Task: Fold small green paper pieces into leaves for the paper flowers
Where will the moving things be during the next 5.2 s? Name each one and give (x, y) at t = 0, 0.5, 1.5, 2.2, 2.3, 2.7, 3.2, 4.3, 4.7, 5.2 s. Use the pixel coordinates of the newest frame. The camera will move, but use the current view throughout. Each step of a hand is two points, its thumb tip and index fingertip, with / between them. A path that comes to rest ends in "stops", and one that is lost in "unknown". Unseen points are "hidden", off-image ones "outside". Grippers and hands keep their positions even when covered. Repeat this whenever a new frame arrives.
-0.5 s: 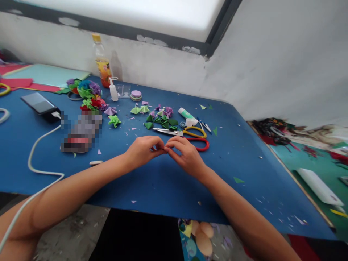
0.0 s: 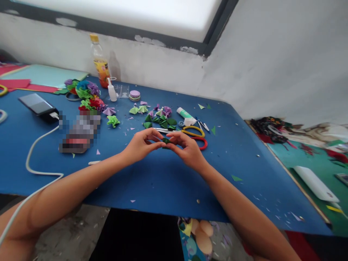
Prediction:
small folded green paper leaf: (165, 141) (166, 145) (157, 159) stops
left hand: (166, 144)/(161, 140) (165, 143)/(161, 136) (155, 155)/(154, 156) (153, 154)/(154, 157) (152, 154)/(154, 157) (153, 154)/(154, 155) (153, 156)/(152, 160) (151, 155)/(149, 158) (150, 154)/(150, 156) (152, 159)/(147, 161)
right hand: (166, 145)/(166, 136) (169, 148)/(168, 140) (161, 155)/(158, 155) (160, 155)/(157, 155) (160, 155)/(157, 155) (159, 155)/(158, 155) (162, 153)/(158, 154) (161, 154)/(158, 154) (161, 155)/(159, 155) (165, 155)/(163, 156)

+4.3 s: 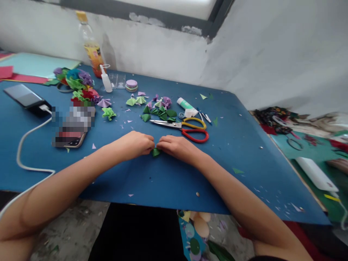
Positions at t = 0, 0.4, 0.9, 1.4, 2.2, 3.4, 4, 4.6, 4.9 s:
small folded green paper leaf: (156, 152) (155, 152) (157, 151) (156, 150) (159, 139) (163, 135) stops
left hand: (149, 149)/(148, 151) (148, 148)/(149, 149) (151, 152)/(146, 154) (155, 144)/(154, 147) (161, 137)/(162, 139) (162, 133)/(163, 134) (164, 137)/(163, 138) stops
right hand: (160, 147)/(158, 148) (160, 148)/(158, 148) (164, 148)/(163, 149) (160, 145)/(159, 145) (163, 138)/(160, 136) (167, 135)/(167, 136) stops

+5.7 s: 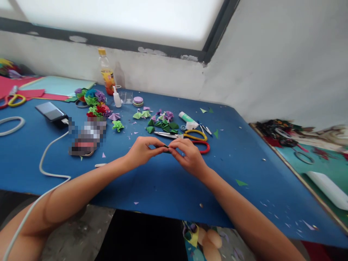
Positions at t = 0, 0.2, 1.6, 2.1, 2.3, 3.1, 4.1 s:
left hand: (168, 148)/(167, 149) (168, 150)/(165, 150) (166, 150)/(165, 149) (166, 148)/(166, 146) (164, 145)/(164, 142) (158, 139)/(159, 137) (161, 146)/(163, 148)
right hand: (170, 148)/(168, 150) (168, 148)/(167, 151) (168, 149)/(166, 149) (177, 140)/(170, 141) (170, 147)/(167, 144) (179, 138)/(176, 138) (164, 149)/(164, 145)

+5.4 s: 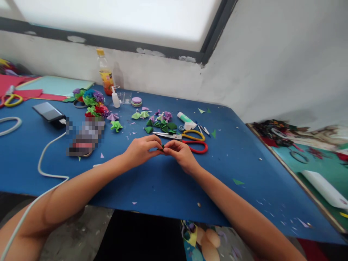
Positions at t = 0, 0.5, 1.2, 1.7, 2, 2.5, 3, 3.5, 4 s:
small folded green paper leaf: (163, 148) (151, 137) (150, 138) (150, 139) (149, 139) (149, 139) hidden hidden hidden
green and white glue stick: (186, 120) (186, 120) (186, 120) (186, 118) (185, 118) (188, 118) (185, 139) (182, 146) (179, 145)
white glue stick cap: (189, 126) (190, 125) (154, 133) (153, 130) (155, 136) (153, 132) (159, 135) (161, 141) (160, 139)
left hand: (163, 151)/(162, 150) (154, 140)/(151, 134) (158, 138)/(157, 131) (158, 134)/(156, 128) (158, 141)/(157, 133) (157, 138)/(157, 129) (162, 141)/(164, 131) (161, 145)/(165, 137) (157, 134)/(162, 135)
right hand: (163, 148)/(165, 148) (185, 125)/(186, 123) (167, 125)/(170, 122) (184, 121)/(186, 118) (179, 126)/(182, 119) (189, 120)/(191, 118) (188, 144)/(184, 137) (186, 152)/(181, 143) (181, 151)/(178, 141)

